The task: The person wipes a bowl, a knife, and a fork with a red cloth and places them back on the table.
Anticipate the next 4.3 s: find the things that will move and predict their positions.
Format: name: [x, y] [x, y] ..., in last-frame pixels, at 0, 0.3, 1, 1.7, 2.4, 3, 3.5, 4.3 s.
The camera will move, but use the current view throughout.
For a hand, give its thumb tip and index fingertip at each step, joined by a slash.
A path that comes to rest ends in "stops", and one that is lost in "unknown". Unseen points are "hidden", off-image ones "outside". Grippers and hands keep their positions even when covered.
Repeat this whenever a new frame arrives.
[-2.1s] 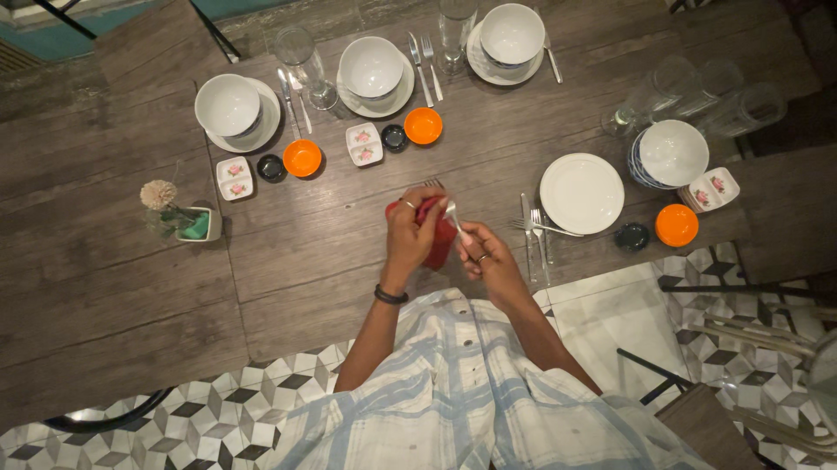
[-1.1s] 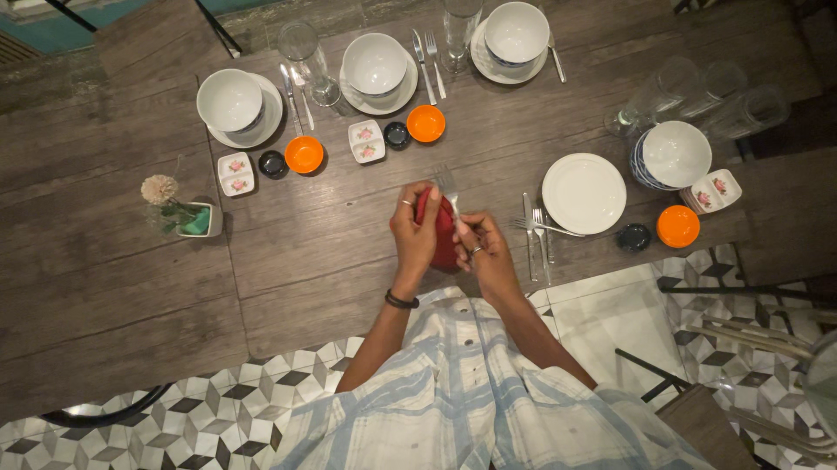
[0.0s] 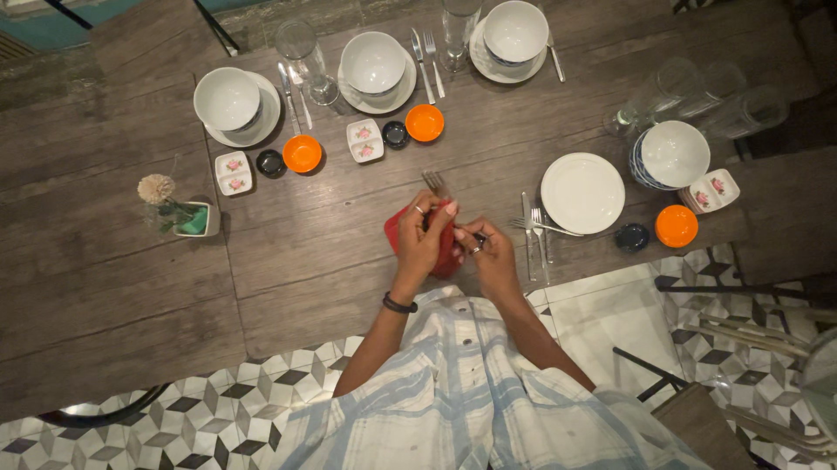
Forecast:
red cloth: [429, 239] [436, 241] [408, 237] [406, 232] [403, 239] [401, 242] [397, 246] [402, 250]
silver fork: [450, 211] [453, 197] [476, 205] [478, 197] [478, 212] [468, 214] [470, 212] [475, 215]
left hand: [452, 207]/[445, 211] [457, 206]/[454, 207] [478, 226]/[473, 219] [468, 218]/[463, 202] [480, 231]/[479, 216] [473, 229]/[471, 215] [476, 239]/[472, 226] [476, 256]/[473, 243]
right hand: [459, 233]/[458, 234] [459, 223]/[461, 223] [482, 197]/[474, 199] [480, 185]/[481, 179] [482, 189]/[473, 185] [472, 194]/[465, 199] [473, 192]/[464, 192] [477, 190]/[470, 194]

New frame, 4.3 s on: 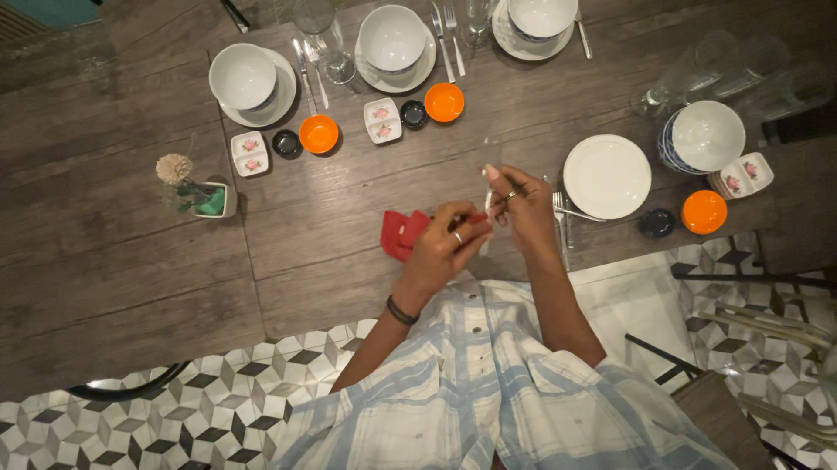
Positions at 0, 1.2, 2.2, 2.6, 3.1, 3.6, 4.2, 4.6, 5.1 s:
red cloth: [412, 232] [413, 228] [413, 229] [411, 227] [412, 230] [425, 229] stops
silver fork: [488, 197] [491, 211] [480, 212] [478, 211] [482, 211] [476, 211] stops
left hand: [488, 240]/[485, 226] [481, 210]/[482, 191] [477, 209]/[470, 195] [476, 209]/[469, 195] [478, 205]/[469, 191] [462, 195]/[453, 184] [455, 191]/[444, 181] [472, 204]/[466, 194] [467, 197]/[461, 189]
right hand: [491, 171]/[483, 174] [490, 213]/[479, 189] [481, 217]/[467, 196] [481, 216]/[467, 196] [481, 215]/[469, 208] [479, 219]/[467, 211] stops

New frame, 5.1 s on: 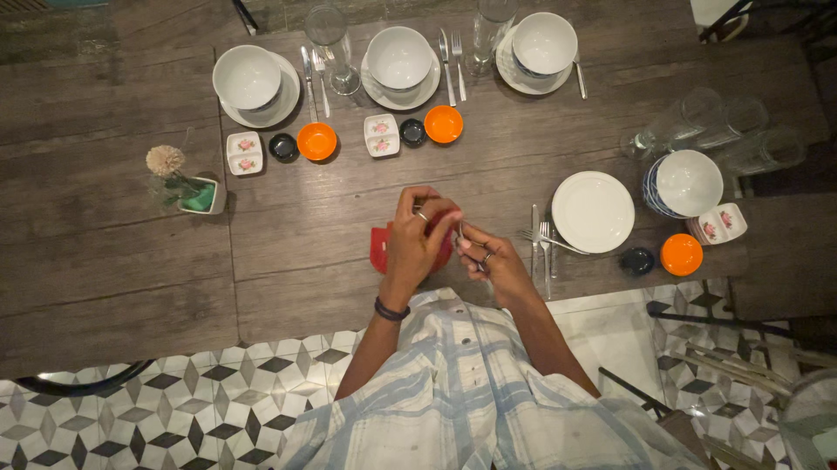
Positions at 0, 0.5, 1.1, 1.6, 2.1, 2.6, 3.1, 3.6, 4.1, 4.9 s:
left hand: [457, 215]/[451, 207] [456, 213]/[451, 203] [451, 211]/[449, 202] [457, 214]/[453, 204] [455, 212]/[451, 202] [443, 207]/[437, 200] [453, 213]/[448, 205] [434, 199]/[429, 197] [468, 227]/[465, 213] [447, 212]/[450, 194]
right hand: [462, 242]/[451, 229] [462, 241]/[450, 222] [461, 243]/[450, 223] [462, 241]/[463, 215] [459, 243]/[464, 211] [454, 244]/[456, 222] [465, 230]/[458, 216] [463, 240]/[456, 227] [460, 235]/[453, 218] [459, 236]/[466, 215]

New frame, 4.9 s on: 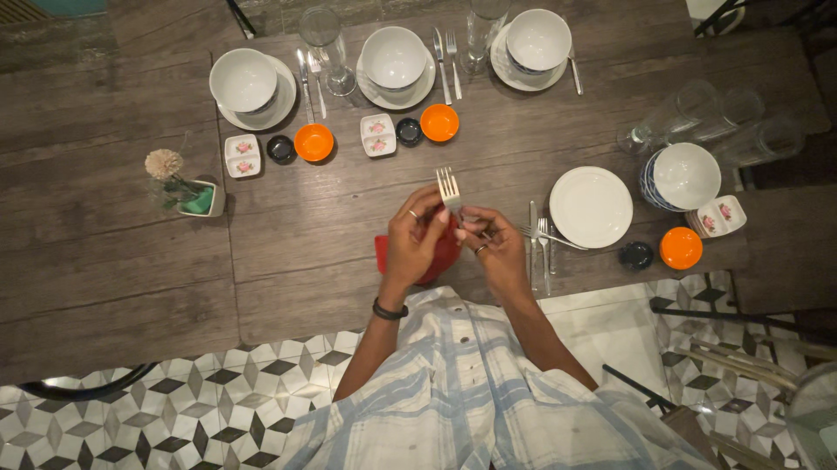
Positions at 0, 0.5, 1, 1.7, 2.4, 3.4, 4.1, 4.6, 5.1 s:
red cloth: [430, 252] [434, 249] [430, 246] [429, 256] [418, 242] stops
silver fork: [459, 219] [463, 222] [455, 233] [475, 213] [472, 209] [484, 210] [473, 215] [475, 215] [510, 191]
left hand: [446, 212]/[448, 193] [460, 226]/[457, 207] [439, 209]/[431, 206] [465, 230]/[460, 222] [471, 226]/[470, 204] [474, 236]/[476, 218] [467, 234]/[473, 218] [469, 234]/[474, 215] [475, 246]/[475, 231]
right hand: [458, 235]/[465, 214] [463, 231]/[465, 220] [451, 242]/[454, 234] [468, 211]/[463, 208] [477, 207]/[468, 199] [490, 195]/[481, 199] [483, 202]/[471, 204] [484, 201]/[474, 203] [528, 174]/[515, 180]

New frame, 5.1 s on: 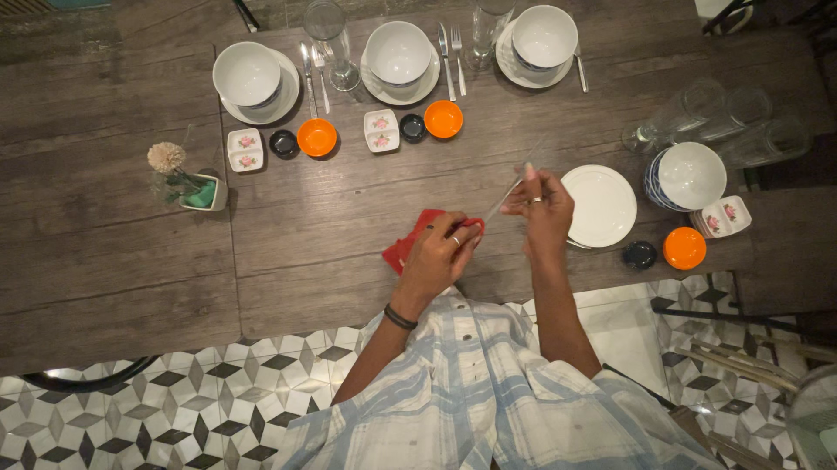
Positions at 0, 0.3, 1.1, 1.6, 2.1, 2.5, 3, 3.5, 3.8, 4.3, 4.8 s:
red cloth: [418, 239] [423, 238] [417, 244] [427, 239] [423, 241] [421, 247] [437, 245] stops
silver fork: [513, 188] [524, 180] [505, 190] [498, 183] [486, 202] [461, 202] [457, 215] [459, 229] [455, 228] [462, 223] [458, 233]
left hand: [477, 242]/[477, 228] [472, 233]/[466, 218] [462, 228]/[463, 213] [468, 238]/[473, 226] [481, 257]/[492, 247] [464, 227]/[467, 215] [453, 214]/[451, 198] [444, 209]/[439, 199] [434, 203]/[432, 197] [449, 211]/[449, 202] [432, 201]/[433, 194]
right hand: [531, 171]/[518, 177] [540, 172]/[529, 174] [506, 190]/[510, 171] [497, 198]/[499, 175] [495, 198]/[475, 183] [488, 207]/[453, 197] [459, 253]/[452, 214] [461, 263]/[452, 223] [459, 255]/[452, 228] [474, 241]/[463, 224] [465, 249]/[457, 232]

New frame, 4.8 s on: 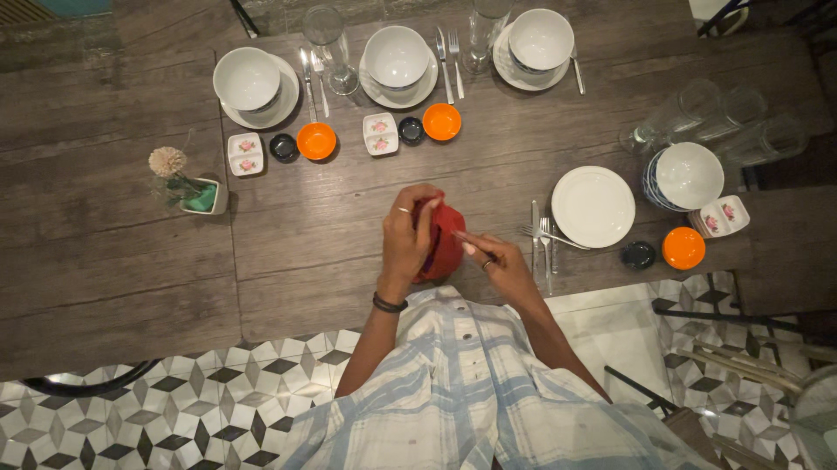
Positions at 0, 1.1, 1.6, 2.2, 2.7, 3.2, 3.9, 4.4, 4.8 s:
silver fork: [458, 234] [465, 226] [473, 221] [461, 231] [467, 231] [460, 234] [464, 227] stops
left hand: [431, 201]/[433, 195] [452, 216]/[447, 207] [448, 217]/[446, 208] [439, 207]/[434, 202] [462, 224]/[460, 212] [434, 202]/[433, 192] [429, 202]/[429, 194] [427, 205]/[423, 193] [441, 209]/[429, 202]
right hand: [465, 249]/[456, 233] [468, 240]/[459, 225] [475, 235]/[474, 222] [467, 248]/[460, 234] [469, 239]/[457, 226] [465, 248]/[454, 232] [469, 237]/[463, 231] stops

